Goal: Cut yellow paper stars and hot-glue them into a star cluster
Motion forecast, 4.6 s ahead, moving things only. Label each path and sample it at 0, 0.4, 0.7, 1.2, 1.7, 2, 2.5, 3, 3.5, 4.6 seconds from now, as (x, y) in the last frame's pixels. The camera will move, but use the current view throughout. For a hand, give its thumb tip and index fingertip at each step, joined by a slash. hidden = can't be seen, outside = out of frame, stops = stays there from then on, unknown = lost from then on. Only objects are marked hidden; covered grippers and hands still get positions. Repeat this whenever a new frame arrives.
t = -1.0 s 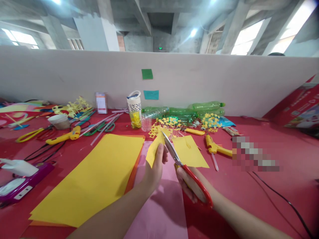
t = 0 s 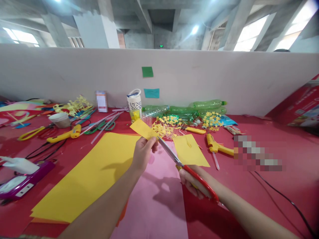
small yellow paper strip: (144, 129) (145, 129) (146, 128) (147, 128) (146, 129) (145, 133) (144, 138) (146, 139) (146, 139) (149, 130)

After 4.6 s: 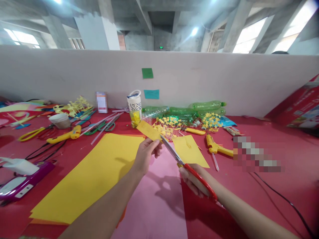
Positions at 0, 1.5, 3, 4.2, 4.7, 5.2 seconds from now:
small yellow paper strip: (149, 131) (157, 126) (165, 128) (154, 127) (154, 128) (163, 127)

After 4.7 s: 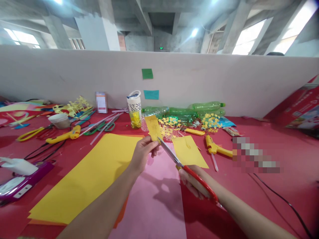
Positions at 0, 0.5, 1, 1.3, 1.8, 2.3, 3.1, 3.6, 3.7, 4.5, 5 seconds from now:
small yellow paper strip: (154, 128) (162, 128) (163, 128) (165, 130) (167, 131) (168, 131) (171, 142) (171, 143) (171, 142) (172, 144) (172, 137)
left hand: (158, 142)/(158, 147) (154, 139)/(154, 142) (153, 138)/(153, 141) (153, 139)/(154, 143) (156, 141)/(156, 145) (158, 142)/(159, 146) (157, 141)/(156, 144) (157, 140)/(156, 145) (157, 141)/(156, 145) (156, 141)/(155, 146) (157, 142)/(157, 148)

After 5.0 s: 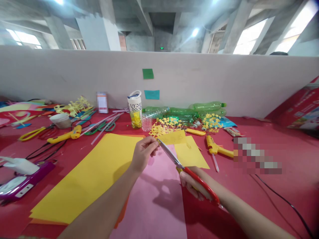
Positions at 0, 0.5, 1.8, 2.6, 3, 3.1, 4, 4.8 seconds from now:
red-handled scissors: (185, 169) (185, 169) (209, 145) (203, 147) (202, 148) (199, 151) (189, 164) (188, 166)
small yellow paper strip: (172, 137) (172, 136) (186, 152) (186, 154) (178, 169) (174, 174) (155, 140) (158, 147)
left hand: (158, 142)/(157, 149) (158, 142)/(159, 149) (174, 158)/(174, 165) (185, 153)/(184, 159) (183, 166)/(181, 168) (186, 166)/(186, 169) (159, 139)/(158, 143) (164, 142)/(164, 148)
right hand: (179, 173)/(185, 186) (178, 170)/(185, 186) (193, 152)/(199, 153) (193, 156)/(197, 154) (189, 157)/(194, 156) (186, 160)/(191, 159) (182, 171)/(194, 173) (183, 173)/(191, 180)

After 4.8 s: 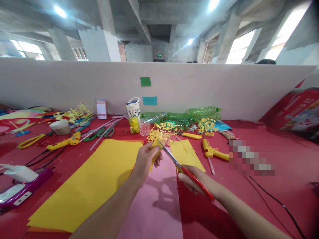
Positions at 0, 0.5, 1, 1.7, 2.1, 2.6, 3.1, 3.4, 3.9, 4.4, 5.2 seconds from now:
small yellow paper strip: (155, 151) (156, 152) (153, 151) (152, 152) (154, 152) (157, 160) (165, 160) (164, 160) (155, 158) (154, 152) (154, 151)
right hand: (178, 176)/(186, 182) (178, 173)/(186, 183) (178, 172)/(185, 182) stops

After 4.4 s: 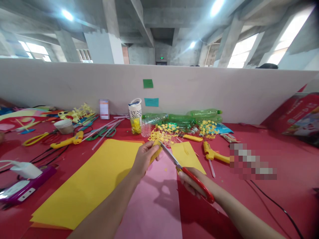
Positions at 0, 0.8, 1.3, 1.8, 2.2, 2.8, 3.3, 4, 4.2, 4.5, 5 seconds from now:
red-handled scissors: (184, 170) (185, 170) (189, 165) (186, 168) (184, 171) stops
small yellow paper strip: (155, 153) (155, 152) (159, 146) (153, 149) (148, 146) (143, 144) (142, 143) (142, 142) (143, 143) (143, 143) (148, 151)
left hand: (159, 146)/(159, 153) (159, 146)/(160, 152) (153, 142)/(153, 140) (165, 151)/(168, 159) (156, 145)/(160, 156) (156, 146)/(156, 157) (156, 146)/(157, 156) (156, 147)/(156, 156) (156, 147)/(157, 156) (155, 145)/(158, 154) (159, 147)/(162, 158)
right hand: (179, 173)/(187, 184) (178, 171)/(186, 184) (183, 164)/(186, 178) unknown

